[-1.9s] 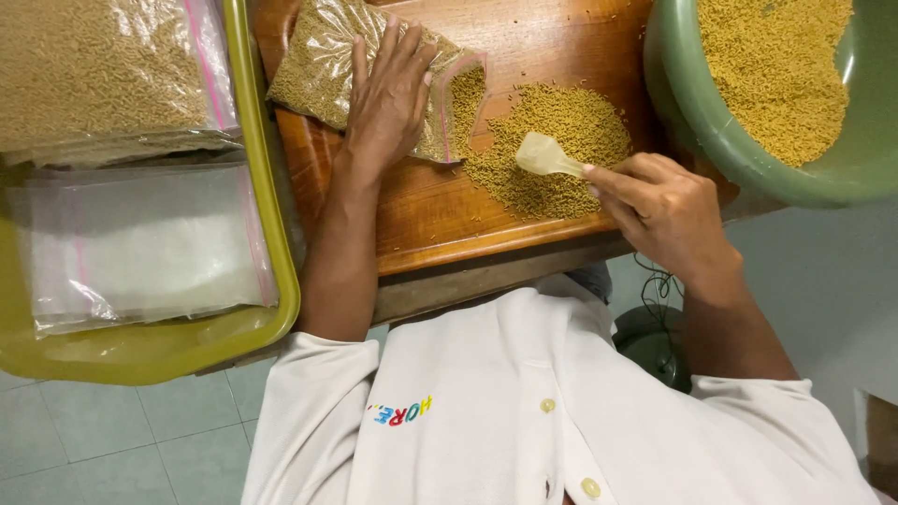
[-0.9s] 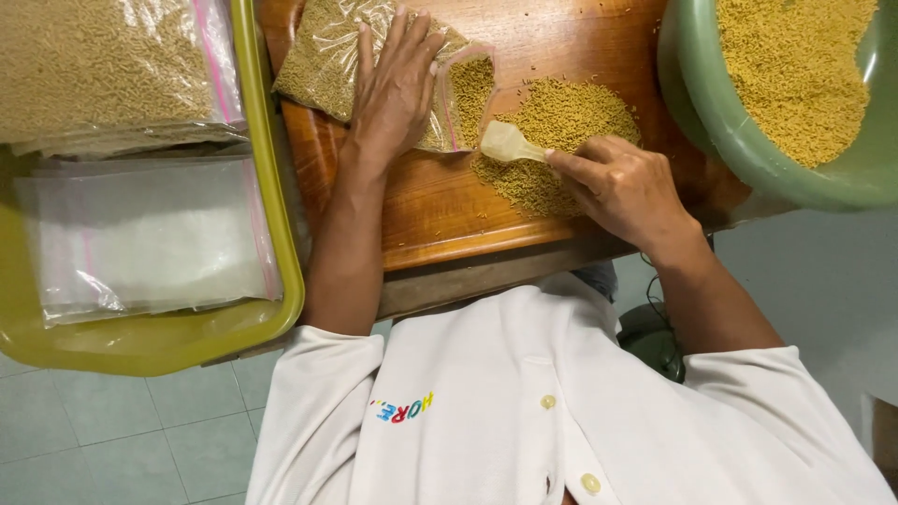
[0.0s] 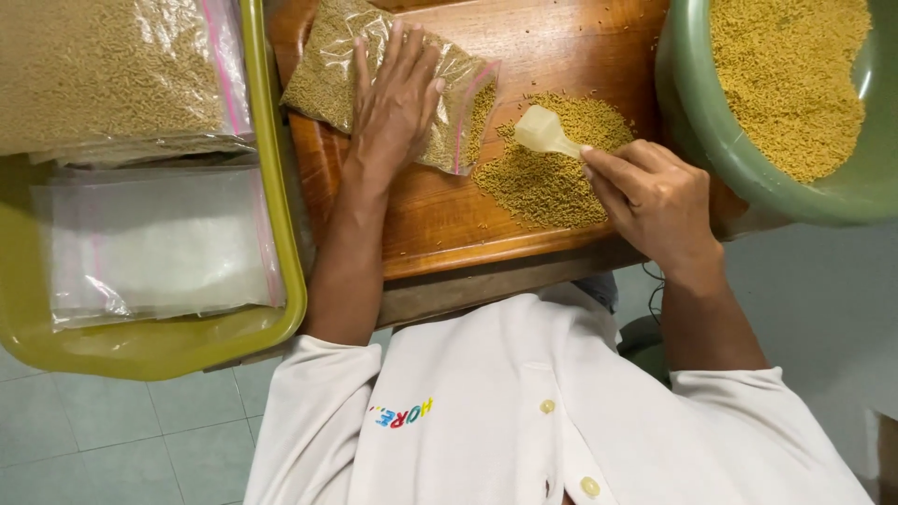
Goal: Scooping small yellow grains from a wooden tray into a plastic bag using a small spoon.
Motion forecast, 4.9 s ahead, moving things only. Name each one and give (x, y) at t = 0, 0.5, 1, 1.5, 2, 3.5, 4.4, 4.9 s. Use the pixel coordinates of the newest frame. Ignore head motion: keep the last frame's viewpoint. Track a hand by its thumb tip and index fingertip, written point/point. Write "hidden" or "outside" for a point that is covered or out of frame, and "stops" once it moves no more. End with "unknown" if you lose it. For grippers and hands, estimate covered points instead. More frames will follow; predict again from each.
small translucent plastic spoon: (549, 135) (561, 132) (530, 134) (486, 147) (490, 144) (508, 97) (518, 121) (533, 86)
left hand: (436, 82)/(438, 47) (465, 97)/(450, 42) (450, 98)/(452, 44) (439, 98)/(452, 47) (436, 99)/(465, 54) stops
right hand: (587, 165)/(584, 153) (600, 161)/(596, 145) (569, 159)/(567, 148) (532, 171)/(520, 155) (536, 164)/(522, 147) (543, 126)/(543, 114) (555, 143)/(555, 136) (550, 117)/(555, 118)

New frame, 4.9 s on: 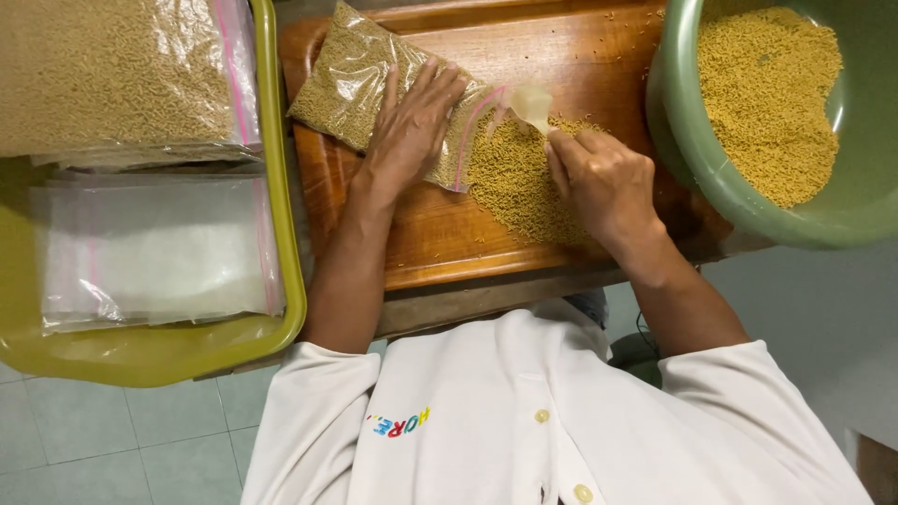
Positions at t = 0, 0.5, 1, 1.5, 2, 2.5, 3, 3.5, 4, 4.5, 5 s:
small translucent plastic spoon: (535, 111) (523, 134) (559, 173) (547, 114) (504, 157) (553, 178) (481, 209) (556, 185) (567, 166) (542, 159) (485, 165)
left hand: (442, 114)/(466, 81) (440, 114)/(466, 80) (438, 115)/(465, 80) (435, 115)/(465, 80) (436, 113)/(464, 80) (436, 116)/(465, 79) (438, 112)/(465, 78) (433, 103)/(449, 67) (449, 131)/(426, 75) (437, 139)/(422, 82) (433, 136)/(419, 90)
right hand: (550, 140)/(554, 141) (538, 175)/(544, 169) (588, 211)/(586, 197) (570, 141)/(572, 135) (532, 198)/(530, 185) (589, 213)/(586, 199) (530, 219)/(513, 211) (595, 213)/(590, 199) (607, 199)/(606, 183) (584, 187)/(578, 174) (532, 184)/(521, 169)

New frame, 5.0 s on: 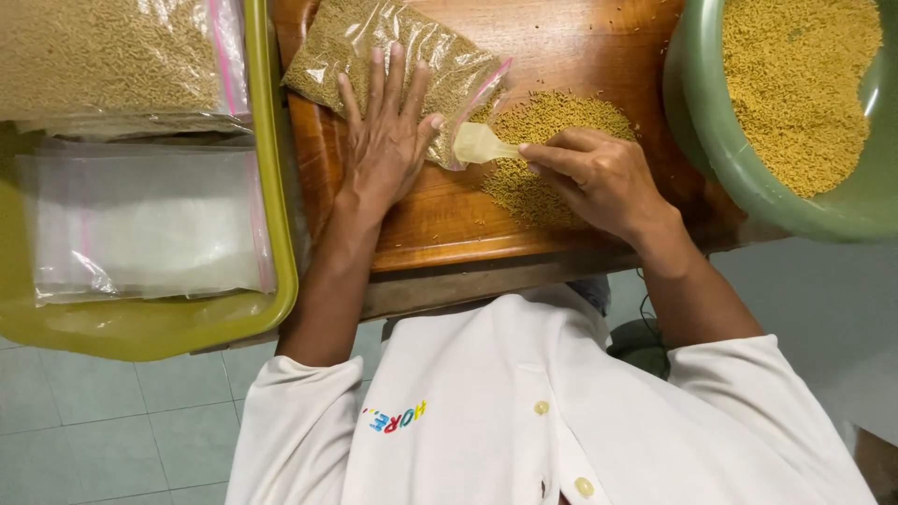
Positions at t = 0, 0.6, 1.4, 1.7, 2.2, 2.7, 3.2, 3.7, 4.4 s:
small translucent plastic spoon: (485, 144) (488, 146) (516, 126) (519, 126) (519, 111) (515, 96) (516, 123) (524, 108) (503, 125)
left hand: (434, 112)/(420, 62) (434, 112)/(418, 62) (432, 113)/(416, 60) (439, 100)/(430, 49) (454, 77)/(455, 30) (452, 76)/(456, 31) stops
right hand: (534, 166)/(523, 150) (540, 158)/(526, 145) (566, 143)/(556, 130) (562, 148)/(557, 134) (558, 139)/(556, 131) (549, 133)/(544, 120) (550, 155)/(547, 148) (558, 141)/(552, 131) (551, 156)/(537, 139)

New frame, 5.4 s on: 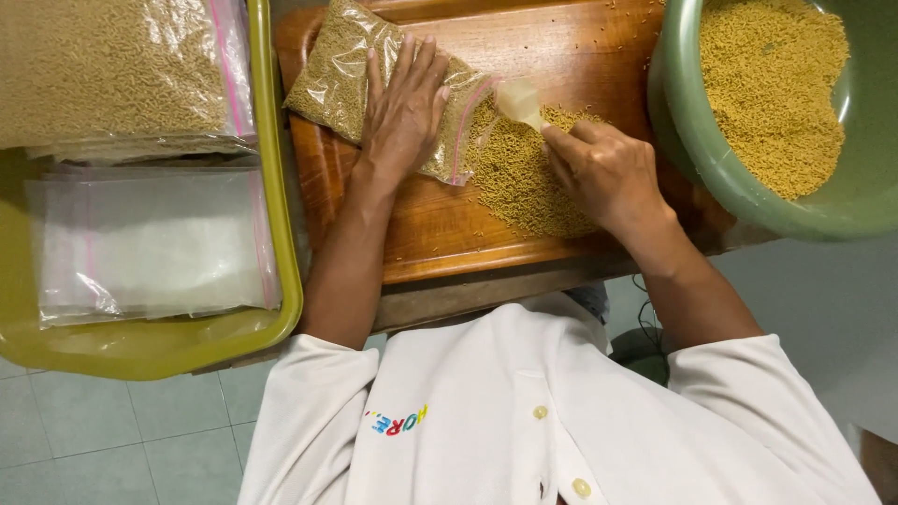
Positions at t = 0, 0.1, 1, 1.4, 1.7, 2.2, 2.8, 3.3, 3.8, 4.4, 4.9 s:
small translucent plastic spoon: (523, 105) (518, 110) (575, 166) (544, 85) (524, 127) (506, 153) (581, 169) (516, 167) (509, 169) (574, 172) (507, 143)
left hand: (444, 91)/(447, 52) (444, 92)/(447, 53) (504, 132)/(493, 75) (479, 124)/(488, 76) (466, 114)/(481, 74) (456, 108)/(468, 72) (472, 201)/(481, 106) (448, 165)/(476, 121) (438, 157)/(468, 124) (437, 150)/(473, 123) (438, 157)/(468, 124)
right hand: (546, 146)/(548, 137) (542, 152)/(542, 139) (611, 207)/(604, 190) (563, 116)/(566, 106) (550, 164)/(550, 155) (541, 189)/(537, 175) (623, 211)/(617, 195) (560, 191)/(550, 177) (553, 190)/(543, 178) (621, 208)/(614, 191) (552, 168)/(542, 147)

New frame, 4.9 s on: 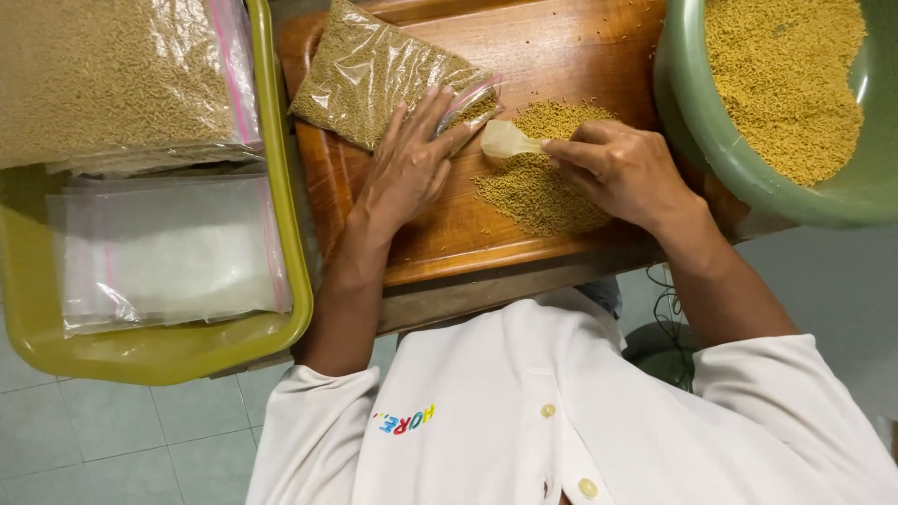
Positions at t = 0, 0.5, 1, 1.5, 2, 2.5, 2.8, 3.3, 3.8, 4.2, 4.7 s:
small translucent plastic spoon: (512, 142) (596, 159) (523, 126) (590, 148) (554, 88) (573, 124) (598, 131) (555, 128) (574, 134) (572, 136) (570, 142)
left hand: (444, 158)/(472, 124) (442, 157)/(470, 125) (442, 160)/(469, 126) (442, 157)/(470, 125) (442, 160)/(469, 126) (442, 160)/(469, 127) (443, 159)/(467, 133) (468, 154)/(475, 105) (425, 82)/(400, 37) (423, 59)/(398, 14) (351, 18)/(334, 2)
right hand: (558, 165)/(548, 145) (640, 197)/(636, 178) (564, 149)/(559, 134) (626, 185)/(625, 169) (586, 115)/(583, 109) (597, 160)/(596, 150) (626, 175)/(618, 162) (584, 160)/(582, 153) (610, 166)/(609, 150) (608, 169)/(606, 153) (608, 175)/(605, 159)

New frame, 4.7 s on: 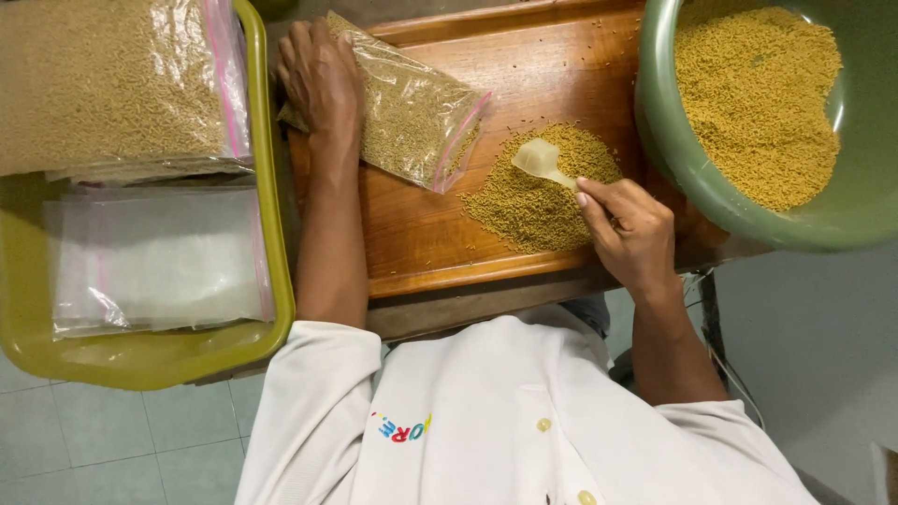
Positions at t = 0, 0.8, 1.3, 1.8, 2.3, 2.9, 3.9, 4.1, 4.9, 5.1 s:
small translucent plastic spoon: (544, 163) (542, 156) (533, 144) (527, 138) (487, 122) (488, 129) (484, 120) (484, 128) (481, 134) (475, 131)
left hand: (344, 40)/(328, 25) (374, 38)/(375, 9) (433, 108)/(417, 60) (476, 134)/(468, 74) (455, 109)/(462, 91) (450, 102)/(455, 93) stops
right hand: (581, 195)/(578, 180) (577, 187)/(574, 172) (566, 176)/(565, 157) (560, 166)/(559, 149) (519, 154)/(516, 139) (516, 153)/(516, 144) (512, 143)/(516, 137) (515, 152)/(516, 142) (519, 163)/(512, 144) (512, 151)/(500, 133)

